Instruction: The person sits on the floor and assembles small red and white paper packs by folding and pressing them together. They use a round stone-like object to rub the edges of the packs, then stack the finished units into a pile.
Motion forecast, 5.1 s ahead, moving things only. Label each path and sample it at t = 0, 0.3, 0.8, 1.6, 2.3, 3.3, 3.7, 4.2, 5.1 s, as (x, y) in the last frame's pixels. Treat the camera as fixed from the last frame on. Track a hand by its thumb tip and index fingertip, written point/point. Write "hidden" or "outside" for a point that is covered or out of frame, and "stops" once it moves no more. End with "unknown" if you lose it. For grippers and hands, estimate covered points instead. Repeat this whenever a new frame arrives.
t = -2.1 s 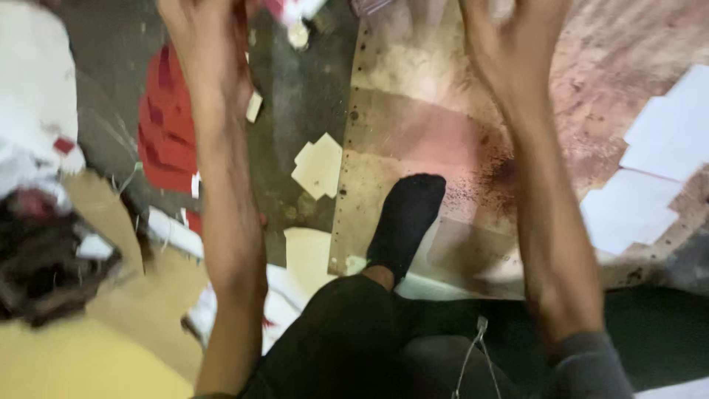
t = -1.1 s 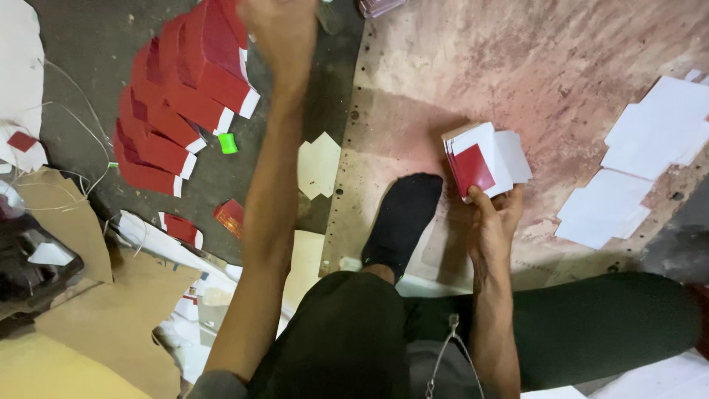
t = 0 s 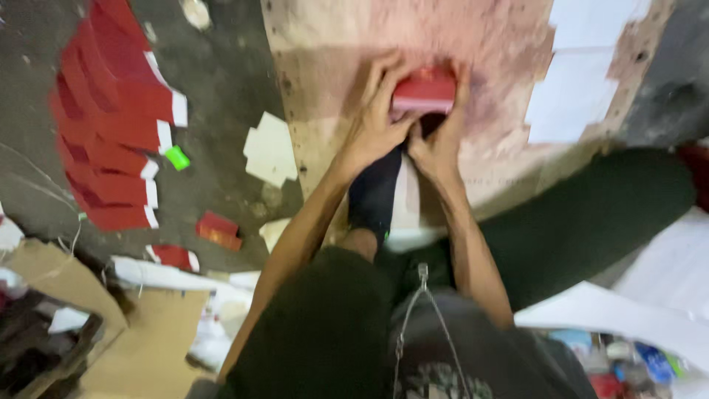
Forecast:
stack of red and white paper blanks: (424, 93) (422, 117) (411, 114) (408, 136) (402, 139) (436, 128) (474, 146) (492, 135) (486, 97)
left hand: (426, 124)/(417, 77) (416, 126)/(419, 89) (397, 130)/(397, 108) (409, 145)/(407, 131) (412, 148)/(412, 140) (414, 151)/(407, 144) (453, 160)/(447, 140) (473, 147)/(476, 122) (464, 149)/(472, 133)
right hand: (414, 118)/(474, 83) (411, 123)/(471, 89) (413, 126)/(427, 113) (433, 143)/(441, 136) (437, 149)/(446, 141) (442, 145)/(455, 145) (479, 158)/(499, 159) (497, 142)/(544, 138) (487, 140)/(527, 114)

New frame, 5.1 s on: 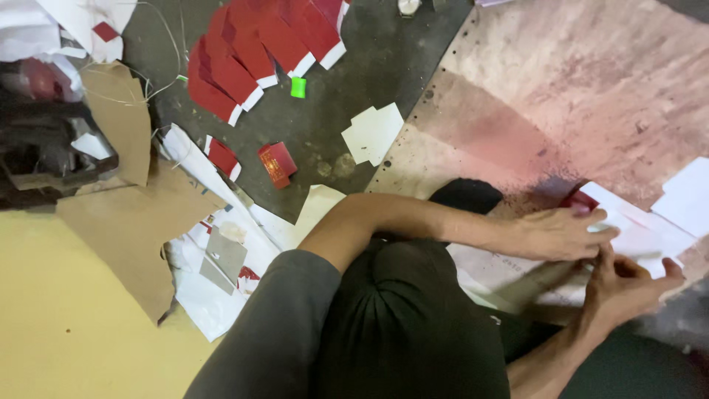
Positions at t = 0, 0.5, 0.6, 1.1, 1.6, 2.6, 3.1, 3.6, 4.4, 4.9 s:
stack of red and white paper blanks: (629, 227) (659, 271) (661, 280) (687, 284) (684, 285) (674, 281) (676, 287) (689, 296) (706, 294) (706, 294)
left hand: (577, 256)/(593, 248) (579, 287)/(608, 287) (571, 288)/(594, 285) (576, 283)/(604, 285) (577, 280)/(607, 282) (606, 283)/(649, 278) (593, 283)/(634, 279) (588, 278)/(640, 279) (590, 283)/(622, 276) (599, 287)/(613, 273)
right hand: (599, 263)/(657, 268) (625, 285)/(695, 299) (626, 285)/(699, 301) (629, 282)/outside (624, 284)/outside (642, 299)/outside (654, 316)/outside (615, 281)/outside outside outside

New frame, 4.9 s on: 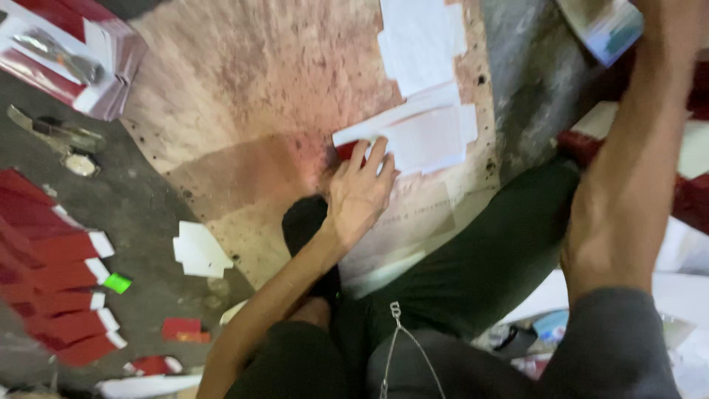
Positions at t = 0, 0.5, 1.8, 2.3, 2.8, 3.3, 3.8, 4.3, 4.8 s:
round dark stone tool with brown knob: hidden hidden (457, 121) (523, 122) (465, 133) (412, 144) (419, 144) (444, 160) (459, 132)
left hand: (394, 180)/(388, 162) (390, 179)/(386, 155) (367, 165)/(400, 133) (370, 168)/(410, 140) (395, 179)/(381, 121) (388, 174)/(371, 117) (370, 169)/(376, 118) (384, 164)/(402, 128) (371, 175)/(409, 144)

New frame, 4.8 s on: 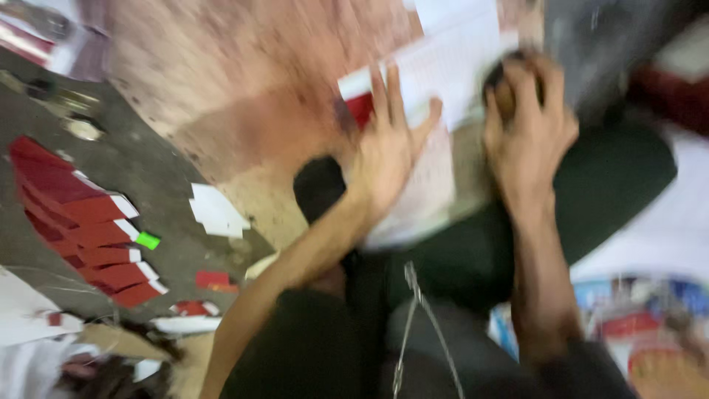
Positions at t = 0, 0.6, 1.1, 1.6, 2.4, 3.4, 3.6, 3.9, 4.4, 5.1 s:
stack of red and white paper blanks: (430, 86) (430, 86) (430, 86) (430, 86) (430, 86) (453, 116) (463, 127) (508, 109) (558, 49) (473, 213)
round dark stone tool with brown knob: (512, 89) (449, 105) (468, 117) (518, 135) (514, 100) hidden hidden hidden hidden hidden
smaller stack of red and white paper blanks: hidden hidden hidden hidden hidden hidden (313, 70) (253, 73) stops
left hand: (400, 137)/(447, 101) (416, 136)/(405, 66) (388, 135)/(415, 81) (395, 132)/(442, 97) (401, 137)/(435, 103) (407, 113)/(415, 86) (303, 86)/(298, 47) (391, 84)/(372, 30) (440, 90)/(460, 36) (402, 185)/(400, 148)
right hand: (501, 89)/(515, 67) (438, 122)/(462, 88) (451, 118)/(475, 91) (494, 109)/(511, 83) (476, 100)/(515, 78) (443, 140)/(485, 59) (443, 138)/(493, 57) (450, 139)/(492, 63) (553, 112)/(617, 80) (455, 172)/(461, 143)

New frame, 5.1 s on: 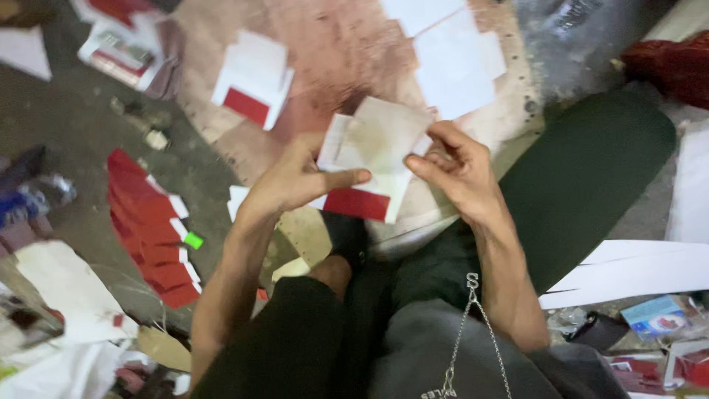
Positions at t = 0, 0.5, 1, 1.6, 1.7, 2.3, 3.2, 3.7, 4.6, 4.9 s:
stack of red and white paper blanks: (371, 161) (319, 166) (296, 179) (308, 184) (279, 164) (307, 184) (324, 198) (299, 183) (314, 174) (323, 187)
folded red and white paper packs: hidden hidden hidden hidden hidden (327, 144) (342, 156) (348, 201) (340, 159) (338, 146)
left hand: (364, 171)/(366, 142) (332, 190)/(329, 174) (328, 190)/(316, 164) (314, 199)/(301, 169) (315, 195)/(304, 165) (319, 186)/(317, 171) (325, 198)/(325, 182) (306, 197)/(296, 179) (334, 198)/(325, 184) (327, 195)/(326, 182)
right hand: (417, 162)/(423, 136) (340, 174)/(345, 175) (325, 178)/(333, 160) (361, 177)/(369, 163) (362, 179)/(362, 165) (356, 184)/(353, 172) (368, 196)/(369, 191) (359, 200)/(361, 187) (360, 197)/(362, 183) (368, 181)/(372, 174)

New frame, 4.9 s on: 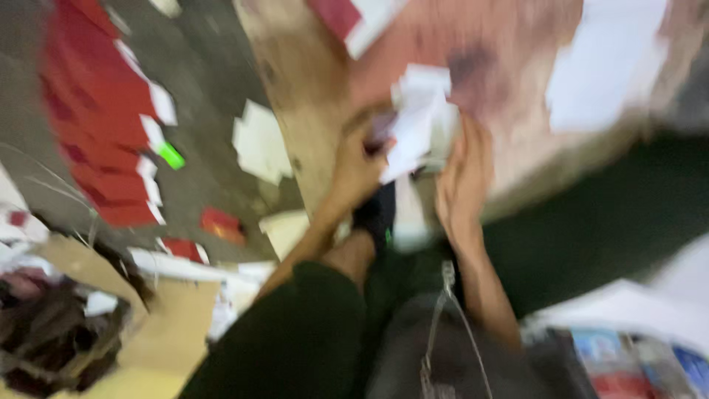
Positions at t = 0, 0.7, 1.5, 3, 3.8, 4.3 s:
stack of red and white paper blanks: (412, 131) (391, 120) (400, 118) (400, 123) (405, 134) (396, 118)
folded red and white paper packs: (427, 84) (434, 141) (415, 89) hidden (419, 99) (424, 125)
left hand: (388, 139)/(387, 123) (356, 136)/(349, 112) (375, 118)/(371, 95) (382, 139)/(379, 120) (379, 128)/(371, 119) (383, 123)/(369, 103)
right hand: (447, 138)/(444, 130) (438, 150)/(448, 136) (437, 129)/(435, 112) (431, 163)/(432, 151) (430, 153)/(434, 133) (433, 131)/(434, 111)

